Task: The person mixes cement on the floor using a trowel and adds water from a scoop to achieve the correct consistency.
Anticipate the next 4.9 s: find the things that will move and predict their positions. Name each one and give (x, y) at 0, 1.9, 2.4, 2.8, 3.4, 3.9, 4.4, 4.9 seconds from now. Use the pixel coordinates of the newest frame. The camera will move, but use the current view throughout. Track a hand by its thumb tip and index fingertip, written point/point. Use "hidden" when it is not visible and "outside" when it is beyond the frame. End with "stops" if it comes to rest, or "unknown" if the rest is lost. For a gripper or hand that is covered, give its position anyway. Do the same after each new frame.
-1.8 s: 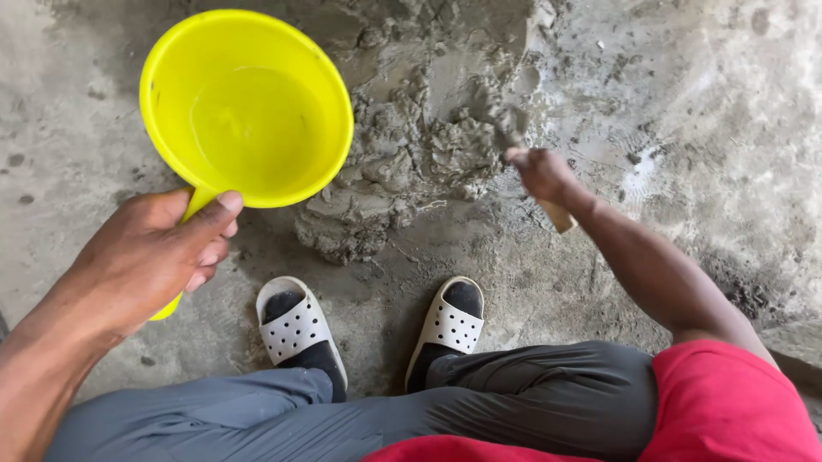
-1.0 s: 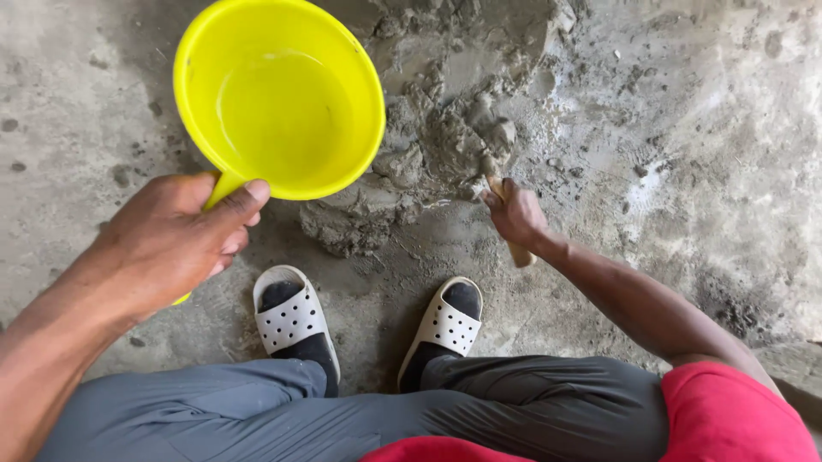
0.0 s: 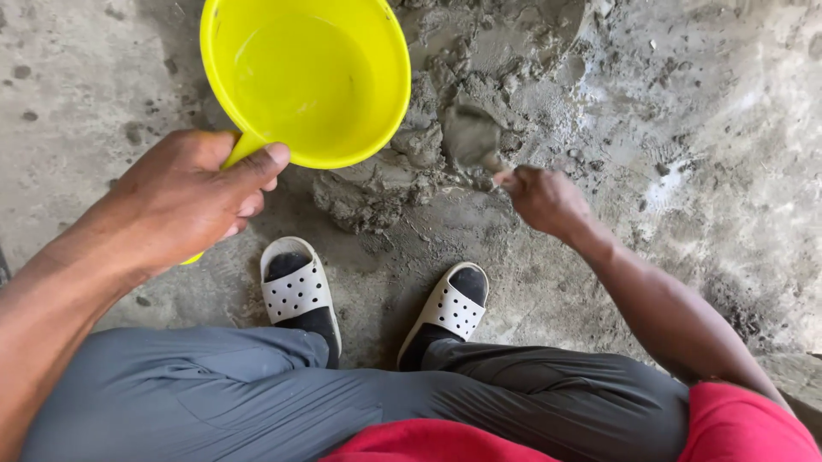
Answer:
yellow plastic water scoop: (303, 77) (288, 66) (291, 62) (290, 55) (294, 58) (283, 60) (213, 50) (86, 242)
cement-caked trowel with thick wooden handle: (495, 166) (520, 148) (580, 106) (522, 127) (563, 123) (543, 111) (532, 88) (579, 89)
left hand: (278, 161)/(269, 199) (264, 158)/(255, 200) (267, 155)/(253, 198) (265, 150)/(256, 193) (263, 160)/(255, 198) (253, 151)/(242, 196) (183, 158)/(185, 208) (98, 273)/(142, 300)
right hand: (510, 173)/(512, 176) (537, 161)/(532, 143) (586, 104)/(592, 135) (532, 127)/(542, 125) (565, 127)/(579, 144) (543, 106)/(567, 133) (546, 113)/(538, 100) (583, 121)/(595, 121)

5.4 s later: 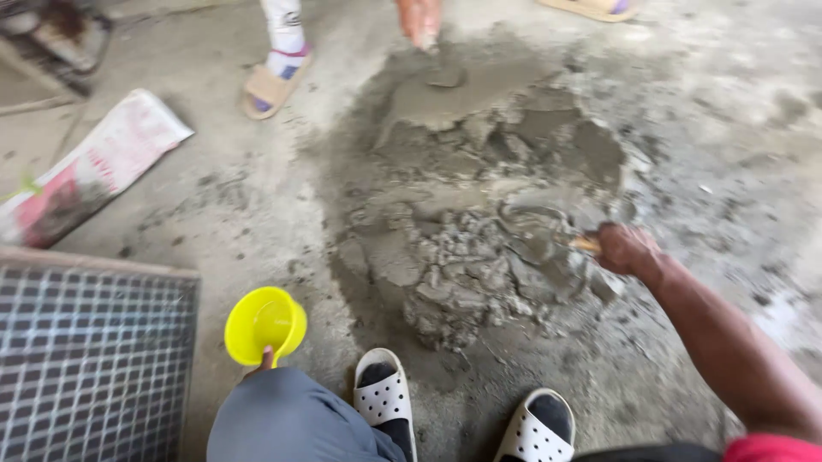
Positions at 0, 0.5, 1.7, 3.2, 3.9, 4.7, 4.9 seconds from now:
cement-caked trowel with thick wooden handle: (575, 241) (615, 210) (525, 200) (528, 177) (522, 172) stops
left hand: (255, 404)/(262, 428) (374, 254)/(372, 225) (525, 161)/(538, 182) (525, 143)/(529, 193) (524, 146)/(531, 179) (526, 151)/(532, 183) (525, 152)/(526, 176)
right hand: (597, 259)/(600, 248) (642, 238)/(650, 240) (525, 175)/(513, 185) (520, 165)/(503, 174) (524, 167)/(506, 160) (523, 173)/(502, 173) (520, 166)/(516, 181)

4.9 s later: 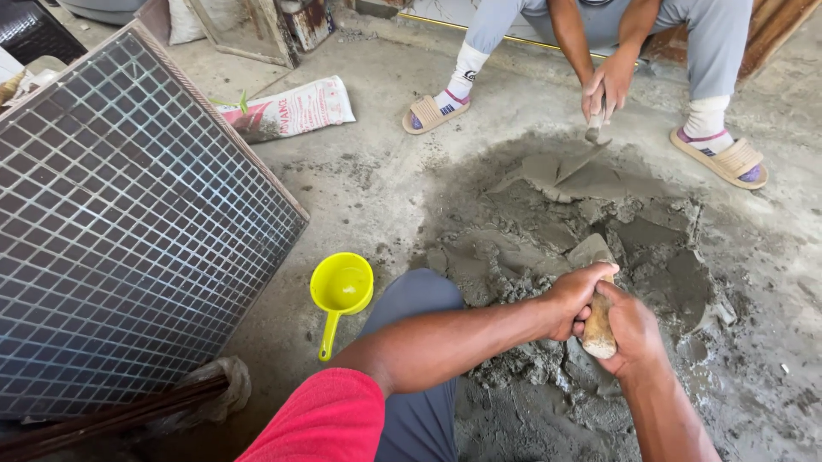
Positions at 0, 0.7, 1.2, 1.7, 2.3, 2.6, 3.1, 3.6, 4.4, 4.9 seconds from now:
cement-caked trowel with thick wooden handle: (600, 290) (596, 293) (595, 296) (591, 296) (590, 293) (599, 302) (608, 305) (606, 297) (632, 278) (578, 313)
left hand: (613, 272)/(604, 293) (608, 274)/(597, 294) (605, 275)/(595, 295) (605, 279)/(596, 299) (611, 277)/(601, 300) (609, 280)/(610, 302) (625, 280)/(625, 306) (637, 288)/(629, 310) (610, 255)/(621, 269) (590, 201)/(589, 272)
right hand: (603, 281)/(594, 292) (598, 286)/(592, 296) (595, 286)/(589, 296) (592, 286)/(587, 297) (587, 286)/(583, 295) (596, 300)/(580, 293) (638, 281)/(600, 286) (603, 280)/(592, 289) (616, 271)/(605, 311) (582, 292)/(570, 297)

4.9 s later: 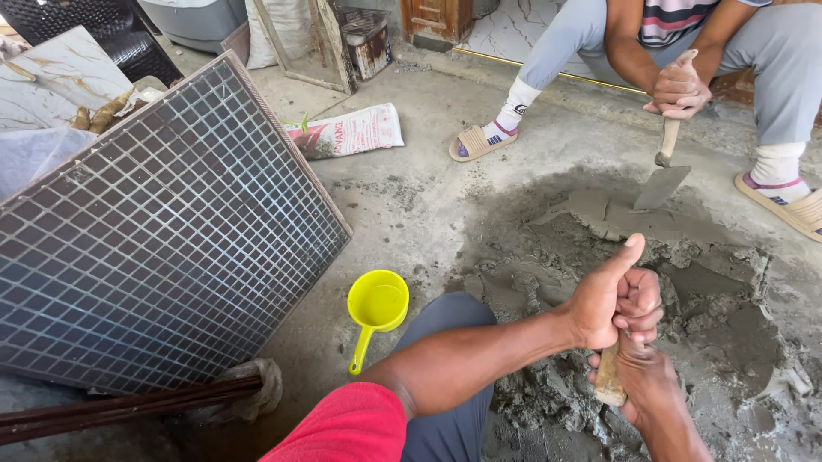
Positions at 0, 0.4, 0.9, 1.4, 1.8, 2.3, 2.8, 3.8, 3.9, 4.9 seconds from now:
cement-caked trowel with thick wooden handle: (614, 349) (604, 350) (627, 324) (762, 361) (659, 331) (644, 342) (638, 339) stops
left hand: (631, 237)/(630, 305) (623, 221)/(626, 310) (665, 272)/(717, 329) (704, 440)/(751, 368) (667, 312)/(670, 357) (654, 318)/(655, 359) (651, 316)/(653, 358) stops
right hand: (619, 328)/(607, 333) (599, 332)/(593, 336) (591, 341)/(605, 337) (792, 340)/(763, 339) (649, 341)/(635, 340) (680, 324)/(638, 331) (671, 321)/(634, 325) stops

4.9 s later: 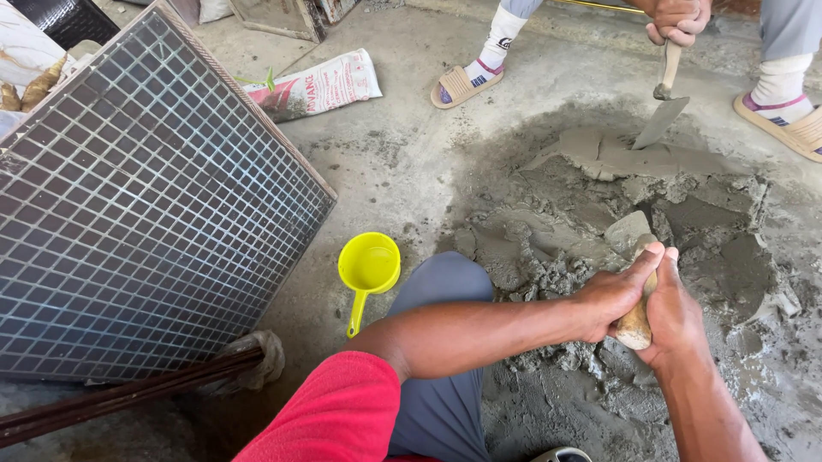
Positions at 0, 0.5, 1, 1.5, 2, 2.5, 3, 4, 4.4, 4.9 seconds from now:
cement-caked trowel with thick wooden handle: (640, 273) (642, 275) (641, 273) (641, 268) (650, 266) (706, 243) (686, 245) (705, 245) (728, 250) (730, 256)
left hand: (651, 250)/(655, 288) (654, 250)/(656, 300) (665, 253)/(656, 299) (671, 257)/(654, 302) (679, 262)/(670, 300) (716, 363)/(684, 258) (717, 363)/(684, 262) (708, 343)/(682, 251) (701, 305)/(717, 290) (706, 297)/(709, 296)
right hand: (674, 252)/(634, 265) (674, 254)/(636, 269) (672, 254)/(638, 273) (666, 256)/(636, 273) (677, 250)/(636, 258) (702, 297)/(687, 281) (693, 284)/(678, 273) (683, 287)/(668, 277) (696, 289)/(683, 292) (698, 287)/(690, 308)

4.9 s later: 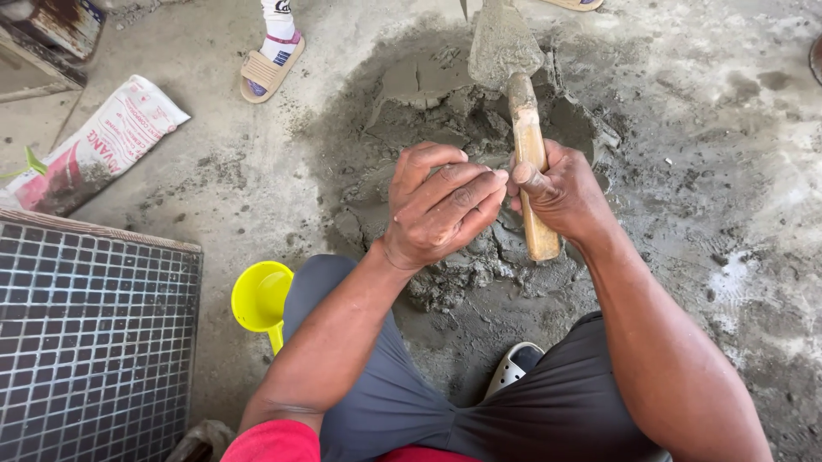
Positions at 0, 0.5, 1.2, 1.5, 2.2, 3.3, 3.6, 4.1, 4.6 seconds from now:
cement-caked trowel with thick wooden handle: (524, 118) (520, 121) (505, 134) (505, 133) (468, 187) (477, 184) stops
left hand: (502, 180)/(502, 178) (498, 173)/(498, 176) (478, 157)/(481, 162) (509, 213)/(518, 150) (393, 129)/(470, 144) (454, 148)/(471, 170) (450, 149)/(468, 169) stops
right hand: (511, 162)/(518, 181) (498, 171)/(519, 186) (497, 162)/(509, 200) (491, 173)/(509, 199) (451, 220)/(469, 222) (467, 163)/(464, 200) stops

